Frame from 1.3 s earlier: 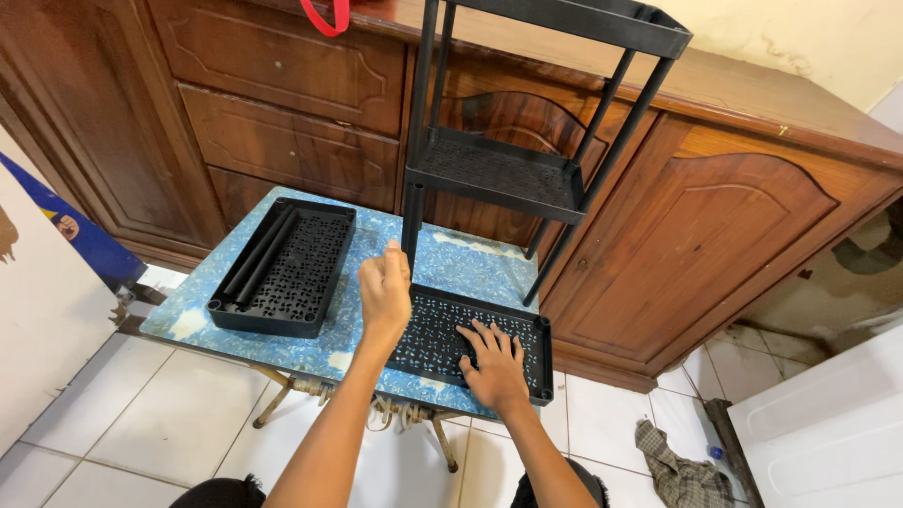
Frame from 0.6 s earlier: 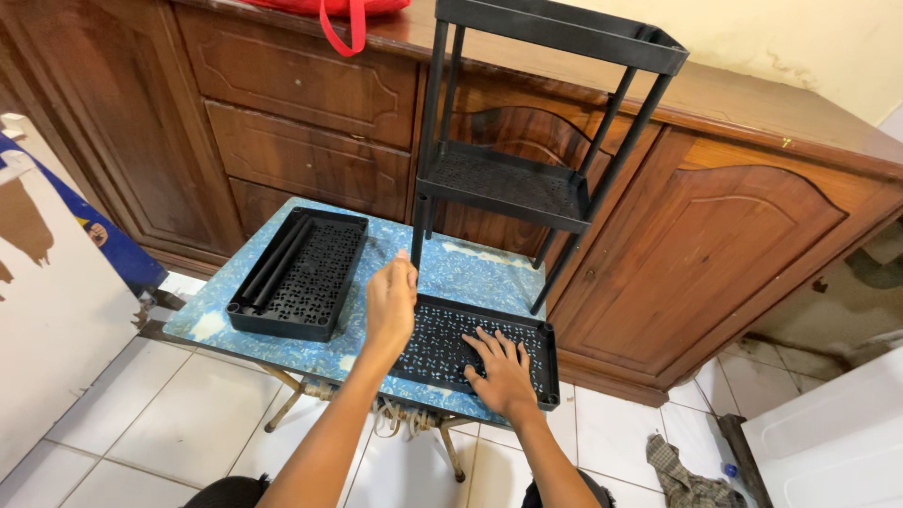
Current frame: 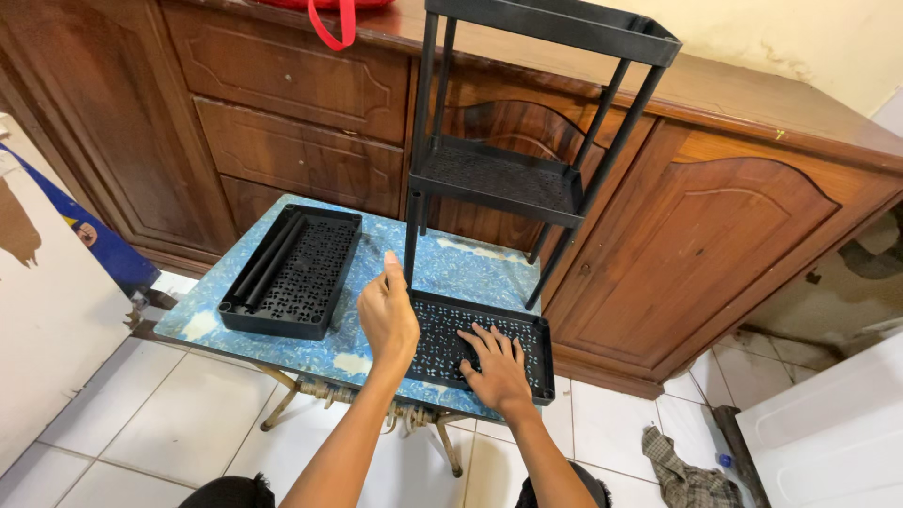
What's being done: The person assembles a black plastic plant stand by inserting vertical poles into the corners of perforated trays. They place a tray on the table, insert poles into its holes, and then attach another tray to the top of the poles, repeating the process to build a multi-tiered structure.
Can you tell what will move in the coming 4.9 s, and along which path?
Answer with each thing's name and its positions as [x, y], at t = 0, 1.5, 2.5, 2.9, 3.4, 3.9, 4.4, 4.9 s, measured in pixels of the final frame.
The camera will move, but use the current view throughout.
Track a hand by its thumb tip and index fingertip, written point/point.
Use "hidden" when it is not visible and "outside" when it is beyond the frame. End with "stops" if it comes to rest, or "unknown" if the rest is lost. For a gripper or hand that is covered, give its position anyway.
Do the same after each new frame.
left hand: [393, 254]/[402, 306] [444, 173]/[411, 146] [449, 211]/[413, 191] [405, 194]/[403, 197] [374, 267]/[398, 307] [373, 272]/[395, 307] [309, 299]/[314, 309] [288, 318]/[291, 309]
right hand: [464, 366]/[462, 333] [462, 366]/[462, 332] [463, 367]/[461, 334] [463, 367]/[462, 334] [462, 366]/[461, 335] [456, 351]/[454, 339] [370, 358]/[360, 345] [304, 307]/[301, 281]

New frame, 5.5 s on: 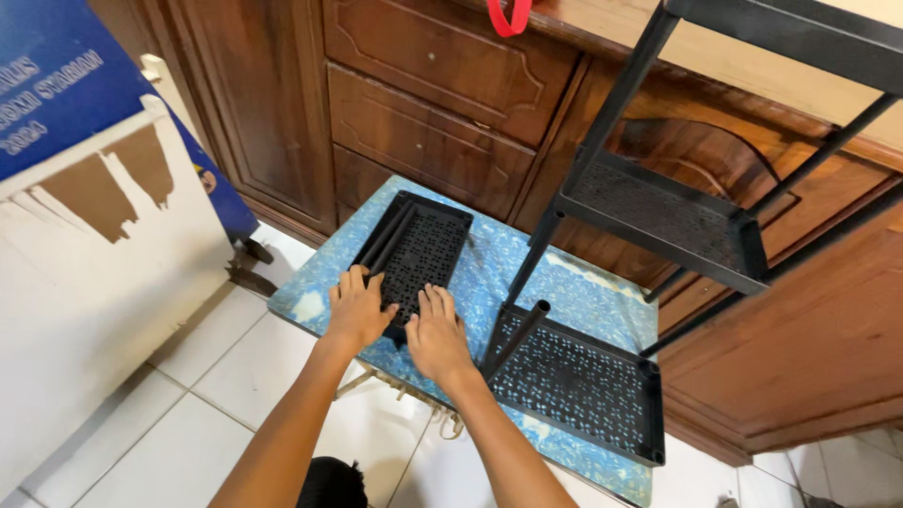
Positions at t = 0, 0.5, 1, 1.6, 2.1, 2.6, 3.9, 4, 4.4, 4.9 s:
black plastic pole: [512, 344] [512, 344] [512, 344] [512, 344] [515, 343] [518, 341] [483, 325] stops
black plastic pole: [391, 243] [405, 261] [428, 239] [632, 258] [695, 355] [710, 395] [705, 400] [706, 401] [696, 408] [709, 427]
left hand: [395, 308]/[381, 271] [392, 303]/[379, 282] [395, 279]/[391, 273] [559, 261]/[556, 244] [598, 314]/[622, 276] [556, 308]/[532, 341] [512, 287]/[506, 321] stops
right hand: [413, 319]/[424, 295] [409, 320]/[425, 292] [441, 345]/[423, 300] [625, 302]/[635, 254] [684, 362]/[680, 343] [682, 398]/[680, 390] [666, 411]/[649, 414] [664, 413]/[648, 416] [654, 427]/[642, 419] [737, 363]/[708, 375]

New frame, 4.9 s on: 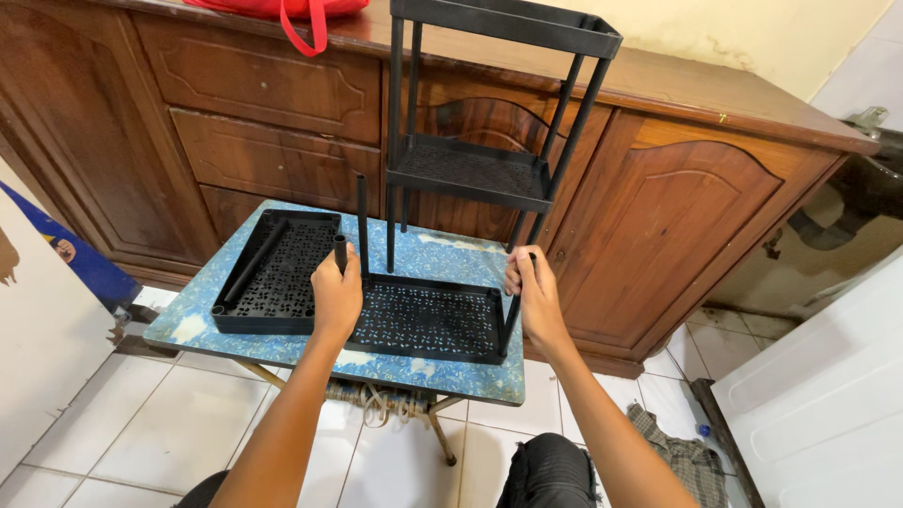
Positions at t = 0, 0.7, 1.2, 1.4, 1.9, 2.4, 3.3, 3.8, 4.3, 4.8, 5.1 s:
left hand: [352, 246]/[357, 276] [355, 241]/[359, 266] [401, 216]/[398, 206] [485, 242]/[484, 232] [544, 259]/[551, 281] [542, 256]/[534, 292] [462, 314]/[451, 296] [455, 327]/[447, 300] [454, 329]/[445, 302] [455, 333]/[445, 304] [452, 338]/[444, 306]
right hand: [522, 253]/[511, 270] [541, 248]/[539, 282] [513, 266]/[522, 296] [507, 290]/[513, 311] [500, 356]/[508, 331] [496, 359]/[506, 332] [499, 357]/[511, 329] [580, 213]/[525, 217] [502, 211]/[504, 231] [495, 227]/[487, 234] [493, 235]/[490, 242]

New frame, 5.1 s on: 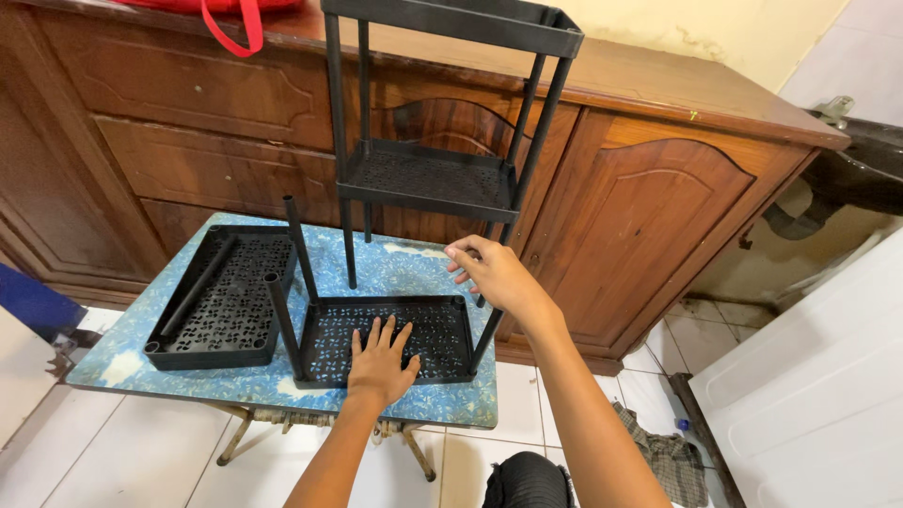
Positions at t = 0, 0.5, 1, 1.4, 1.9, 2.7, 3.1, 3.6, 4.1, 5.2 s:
black perforated tray: [387, 341] [382, 363] [372, 385] [350, 446] [339, 495] [318, 397] [334, 359] [406, 387] [412, 392] [404, 383]
black plastic pole: [286, 327] [286, 327] [278, 293] [237, 284] [228, 324] [205, 261] [237, 140] [396, 198] [457, 235] [499, 276]
black plastic pole: [490, 329] [499, 330] [477, 350] [443, 363] [405, 367] [270, 337] [242, 359] [277, 337] [299, 326] [329, 275]
left hand: [416, 357]/[407, 322] [376, 365]/[391, 336] [284, 303]/[264, 259] [304, 298]/[280, 252] [402, 356]/[402, 350] [257, 312]/[285, 282] [249, 345]/[257, 328] [288, 313]/[294, 286] [306, 303]/[300, 287] [341, 249]/[326, 206]
right hand: [449, 250]/[449, 256] [506, 232]/[484, 243] [480, 273]/[494, 315] [425, 244]/[447, 294] [397, 229]/[387, 281] [407, 337]/[401, 334] [404, 308]/[401, 291] [465, 325]/[463, 325] [444, 376]/[451, 386] [398, 375]/[399, 366]

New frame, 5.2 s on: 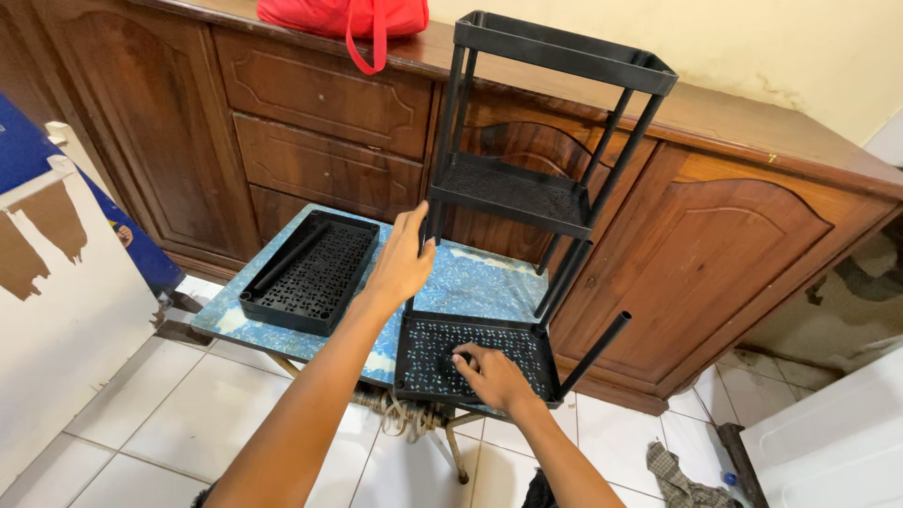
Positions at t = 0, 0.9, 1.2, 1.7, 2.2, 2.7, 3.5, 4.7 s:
left hand: [431, 240]/[423, 203] [460, 182]/[443, 205] [460, 200]/[437, 217] [453, 180]/[435, 196] [448, 188]/[432, 214] [450, 187]/[436, 208] [467, 157]/[440, 174] [421, 212]/[427, 247]
right hand: [458, 363]/[458, 357] [463, 364]/[473, 335] [461, 366]/[471, 333] [462, 365]/[472, 333] [461, 365]/[488, 327] [461, 370]/[486, 328] [464, 366]/[483, 325] [467, 361]/[492, 326]

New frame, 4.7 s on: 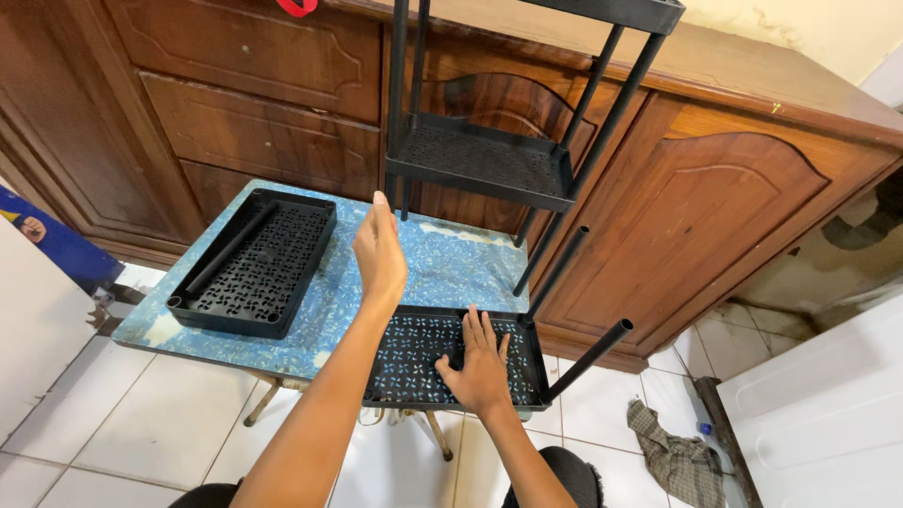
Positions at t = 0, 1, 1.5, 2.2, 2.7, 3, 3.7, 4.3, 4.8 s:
left hand: [376, 197]/[387, 239] [375, 193]/[381, 239] [381, 191]/[403, 217] [384, 189]/[389, 238] [381, 189]/[385, 233] [381, 186]/[385, 231] [390, 192]/[405, 223] [384, 192]/[393, 237] [386, 193]/[386, 231]

